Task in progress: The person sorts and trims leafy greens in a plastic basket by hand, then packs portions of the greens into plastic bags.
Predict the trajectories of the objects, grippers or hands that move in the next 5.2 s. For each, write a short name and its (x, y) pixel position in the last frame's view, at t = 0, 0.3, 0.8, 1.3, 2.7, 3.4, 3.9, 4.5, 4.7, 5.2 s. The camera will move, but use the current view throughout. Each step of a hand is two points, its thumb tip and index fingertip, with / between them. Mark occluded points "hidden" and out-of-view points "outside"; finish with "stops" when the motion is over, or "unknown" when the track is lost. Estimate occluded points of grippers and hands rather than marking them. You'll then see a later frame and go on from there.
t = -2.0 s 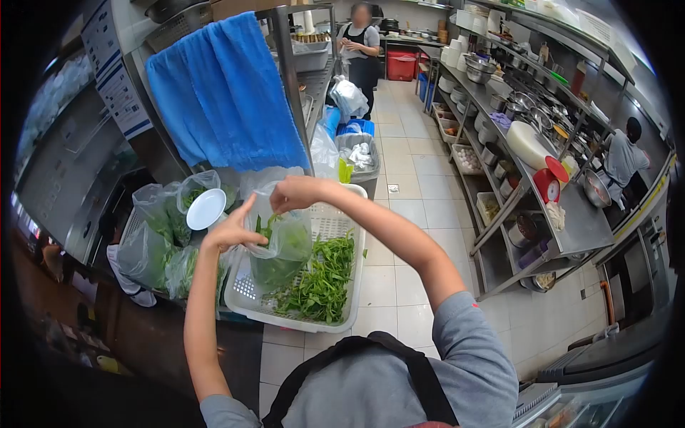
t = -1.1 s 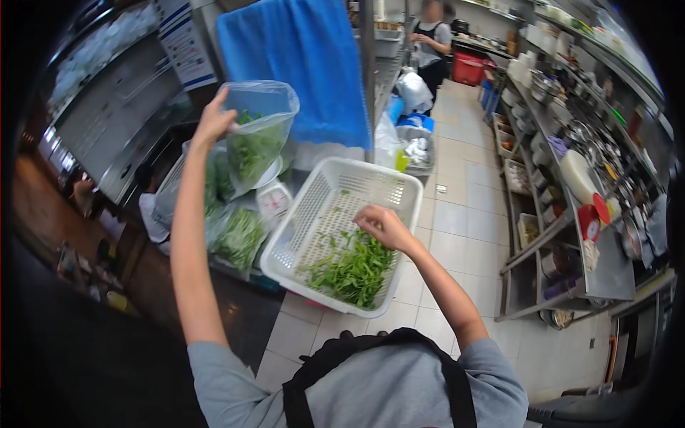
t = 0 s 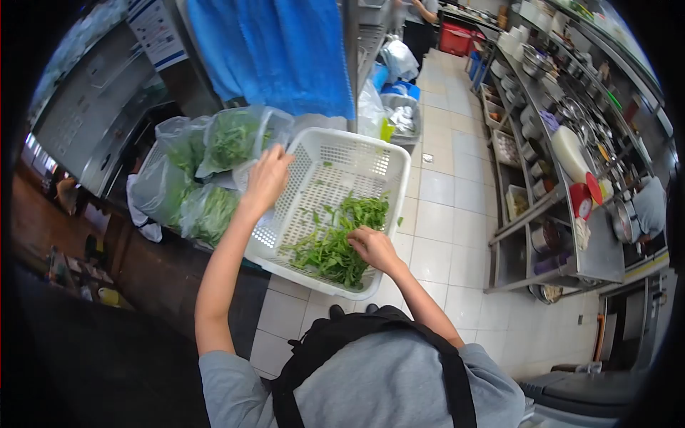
clear plastic bag of greens: (240, 140) (240, 140) (240, 140) (240, 140) (240, 140) (240, 140) (240, 140) (248, 124) (249, 112) (341, 168)
handful of leafy greens: hidden hidden hidden (350, 165) (365, 181) (335, 192) (358, 184) (345, 177) (360, 160) (387, 96)
left hand: (286, 172)/(293, 159) (346, 203)/(352, 196) (344, 209)/(345, 199) (328, 202)/(329, 193) (318, 216)/(307, 194) (323, 209)/(318, 202) (313, 217)/(308, 193) (232, 118)/(228, 96) (217, 96)/(214, 64) (325, 154)/(333, 123)
right hand: (352, 243)/(352, 239) (349, 248)/(350, 243) (375, 194)/(374, 189) (351, 172)/(351, 162) (372, 172)/(368, 165) (326, 202)/(327, 183) (350, 184)/(351, 177) (342, 184)/(340, 175) (358, 166)/(352, 158) (384, 84)/(385, 74)

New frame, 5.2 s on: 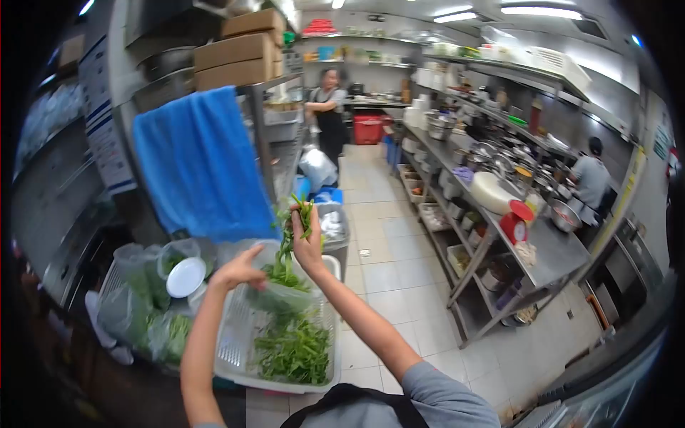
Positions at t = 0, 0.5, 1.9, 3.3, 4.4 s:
clear plastic bag of greens: (278, 287) (283, 288) (186, 261) (186, 271) (186, 271)
handful of leafy greens: (296, 225) (294, 283) hidden hidden hidden
left hand: (261, 279)/(263, 251) (273, 295)/(275, 255) (187, 261)/(167, 238) (273, 345)/(270, 332) (285, 353)/(278, 354)
right hand: (292, 216)/(292, 207) (277, 295)/(271, 287) (292, 333)/(289, 328) (286, 326)/(278, 322) (300, 307)/(299, 305)

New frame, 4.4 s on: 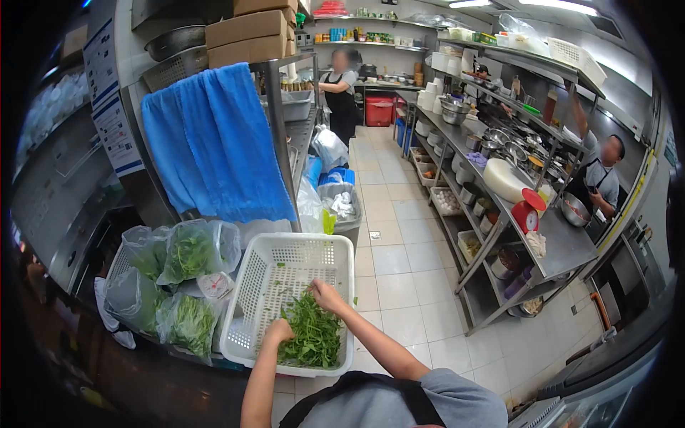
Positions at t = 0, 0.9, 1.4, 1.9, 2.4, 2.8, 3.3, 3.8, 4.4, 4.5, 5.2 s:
clear plastic bag of greens: (197, 251) (197, 251) (197, 251) (197, 251) (197, 251) (197, 251) (197, 251) (195, 252) (227, 247) (250, 258) (285, 286)
handful of leafy greens: hidden (278, 282) (307, 276) (312, 263) (310, 268) (338, 250) (323, 262) (315, 256) (310, 282) (316, 264) (298, 273)
left hand: (295, 335)/(288, 336) (287, 292)/(281, 288) (280, 305)/(279, 304) (289, 272)/(288, 269) (282, 276)/(282, 276) (320, 293)/(318, 291) (317, 265)/(315, 259) (234, 254)/(225, 237) (203, 217)/(192, 205) (229, 232)/(217, 217) (263, 267)/(259, 228)
right hand: (313, 288)/(312, 286) (283, 276)/(281, 283) (302, 275)/(301, 279) (304, 252)/(301, 259) (307, 274)/(304, 266) (332, 254)/(327, 250) (315, 259)/(313, 258) (304, 261)/(306, 256) (299, 278)/(298, 277) (304, 256)/(302, 256) (283, 276)/(277, 272)

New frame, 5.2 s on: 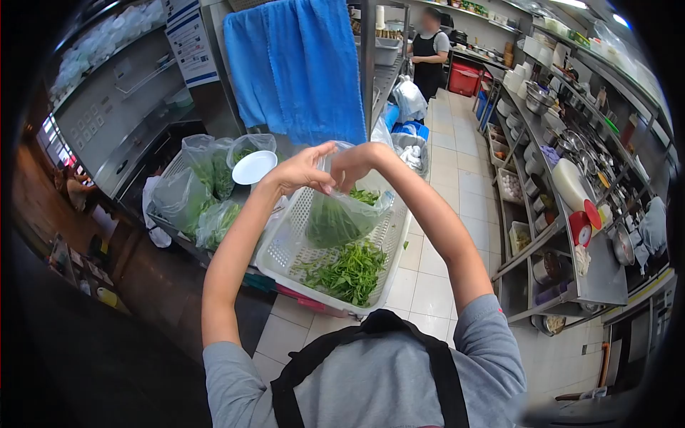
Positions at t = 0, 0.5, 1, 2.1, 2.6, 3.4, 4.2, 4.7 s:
clear plastic bag of greens: (342, 209) (286, 159) (261, 150) (252, 144) (208, 195) (238, 223) stops
left hand: (330, 178)/(334, 143) (248, 117)/(253, 94) (258, 148)/(255, 117) (245, 130)/(231, 107) (158, 146)/(160, 128) (199, 235)/(199, 228) (310, 233)/(309, 227) (470, 290)/(467, 259)
right hand: (346, 195)/(340, 191) (336, 116)/(326, 109) (385, 214)/(377, 211) (393, 255)/(386, 252) (389, 260)/(417, 232) (398, 250)/(414, 218) (368, 246)/(362, 212) (466, 292)/(449, 279)

